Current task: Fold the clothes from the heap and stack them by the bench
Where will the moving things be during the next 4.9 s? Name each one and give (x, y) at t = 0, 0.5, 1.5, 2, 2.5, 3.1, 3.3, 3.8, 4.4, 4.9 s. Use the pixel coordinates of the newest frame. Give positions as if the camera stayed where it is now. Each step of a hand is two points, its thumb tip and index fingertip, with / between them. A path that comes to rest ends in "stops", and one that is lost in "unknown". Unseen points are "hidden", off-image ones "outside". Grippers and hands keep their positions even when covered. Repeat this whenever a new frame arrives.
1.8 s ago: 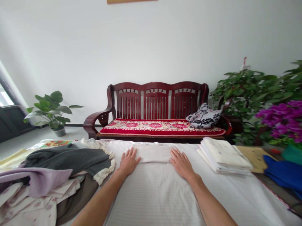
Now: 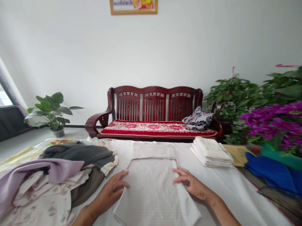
white ribbed shirt: (155, 185) (155, 172) (154, 164) (154, 161) (154, 158) (154, 164) (153, 160) (154, 161) (154, 151) (152, 152)
left hand: (124, 187)/(128, 186) (123, 179)/(122, 186) (122, 175)/(121, 177) (123, 167)/(122, 171) (124, 162)/(124, 165) (127, 162)/(122, 170) (127, 159)/(123, 165) (124, 170)/(126, 167) (132, 140)/(131, 138) (131, 158)/(130, 147)
right hand: (178, 187)/(174, 183) (183, 169)/(182, 176) (187, 171)/(184, 168) (184, 168)/(181, 161) (184, 164)/(180, 156) (182, 177)/(177, 167) (184, 172)/(178, 166) (184, 170)/(181, 169) (175, 142)/(174, 140) (173, 150)/(175, 145)

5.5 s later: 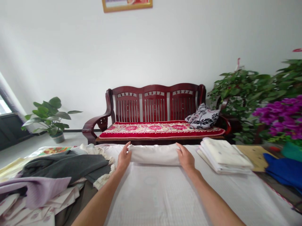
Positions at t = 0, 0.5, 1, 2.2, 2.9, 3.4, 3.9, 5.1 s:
white ribbed shirt: (154, 155) (151, 157) (152, 156) (167, 153) (165, 154) (166, 154) (167, 154) (224, 134)
left hand: (131, 152)/(130, 144) (132, 154)/(127, 148) (137, 150)/(137, 152) (165, 162)/(164, 153) (160, 165)/(159, 158) (157, 159)/(157, 155) (166, 150)/(167, 151) (138, 183)/(138, 172)
right hand: (178, 150)/(176, 144) (169, 153)/(168, 145) (154, 158)/(154, 151) (177, 151)/(178, 143) (172, 154)/(172, 149) (174, 155)/(175, 148) (175, 156)/(173, 149) (243, 150)/(230, 133)

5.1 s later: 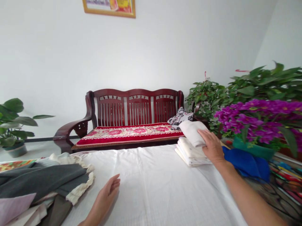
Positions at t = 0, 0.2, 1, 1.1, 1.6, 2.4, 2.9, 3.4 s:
white ribbed shirt: (193, 132) (190, 142) (188, 141) (188, 141) (186, 141) (191, 145) stops
left hand: (119, 187)/(119, 177) (119, 190)/(121, 180) (118, 197)/(125, 190) (117, 197)/(124, 190) (118, 194)/(126, 187) (109, 220)/(117, 202) (109, 222)/(116, 202) (111, 220)/(116, 202)
right hand: (205, 144)/(196, 132) (204, 150)/(193, 139) (192, 144)/(189, 140) (192, 145)/(189, 141) (189, 139)/(186, 135) (145, 191)/(142, 181) (145, 189)/(143, 181) (144, 188)/(143, 180)

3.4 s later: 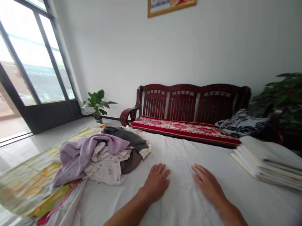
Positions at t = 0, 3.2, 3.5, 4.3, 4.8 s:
lilac garment: (83, 154) (196, 185) (186, 185) (169, 179) (169, 179)
white floral-print garment: (106, 165) (141, 176) (140, 179) (136, 175) (136, 175)
dark grey garment: (126, 136) (126, 136) (126, 136) (117, 135) (114, 136)
left hand: (168, 180)/(171, 171) (130, 150)/(130, 142) (134, 161)/(139, 148) (107, 125)/(107, 123) (107, 131)/(105, 123)
right hand: (195, 173)/(191, 167) (210, 165)/(210, 161) (195, 170)/(196, 157) (176, 180)/(172, 168) (176, 179)/(172, 168)

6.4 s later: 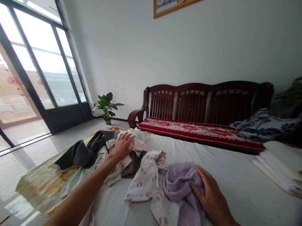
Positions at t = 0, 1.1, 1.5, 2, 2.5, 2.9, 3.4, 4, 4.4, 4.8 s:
lilac garment: (182, 186) (172, 185) (174, 185) (174, 185) (185, 188) (178, 182) (126, 145) stops
white floral-print garment: (149, 182) (149, 182) (149, 182) (149, 182) (147, 178) (152, 189) (136, 175) (133, 175) (122, 174) (127, 178)
pink striped garment: (128, 151) (119, 148) stops
cream pants with blue waistband: (138, 136) (138, 136) (140, 137) (163, 132) (205, 157) (227, 170) (228, 171) (228, 171) (218, 171) (208, 171)
left hand: (130, 145)/(135, 138) (110, 142)/(114, 144) (136, 145)/(134, 145) (170, 137)/(168, 138) (183, 194)/(182, 166) (164, 172)/(169, 165) (121, 143)/(122, 136) (161, 196)/(169, 189) (136, 177)/(138, 182) (174, 186)/(176, 180)
right hand: (193, 183)/(197, 167) (184, 180)/(180, 169) (185, 181)/(180, 170) (197, 174)/(196, 164) unknown

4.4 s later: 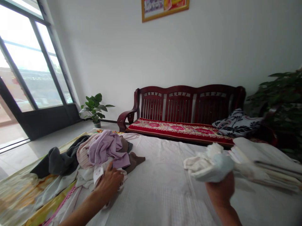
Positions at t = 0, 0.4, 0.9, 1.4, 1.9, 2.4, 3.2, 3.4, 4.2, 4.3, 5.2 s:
cream pants with blue waistband: (192, 166) (183, 167) (179, 167) (170, 177) (172, 178) (178, 177) (170, 174) (179, 177) (175, 182) (175, 181) (176, 187)
left hand: (120, 178)/(122, 183) (155, 184)/(158, 177) (158, 169)/(160, 167) (148, 161)/(148, 159) (149, 160)/(150, 162) (159, 167)/(155, 155) (148, 162)/(146, 155) (144, 158)/(142, 154) (161, 188)/(164, 181) (160, 189)/(163, 183) (169, 185)/(181, 184)

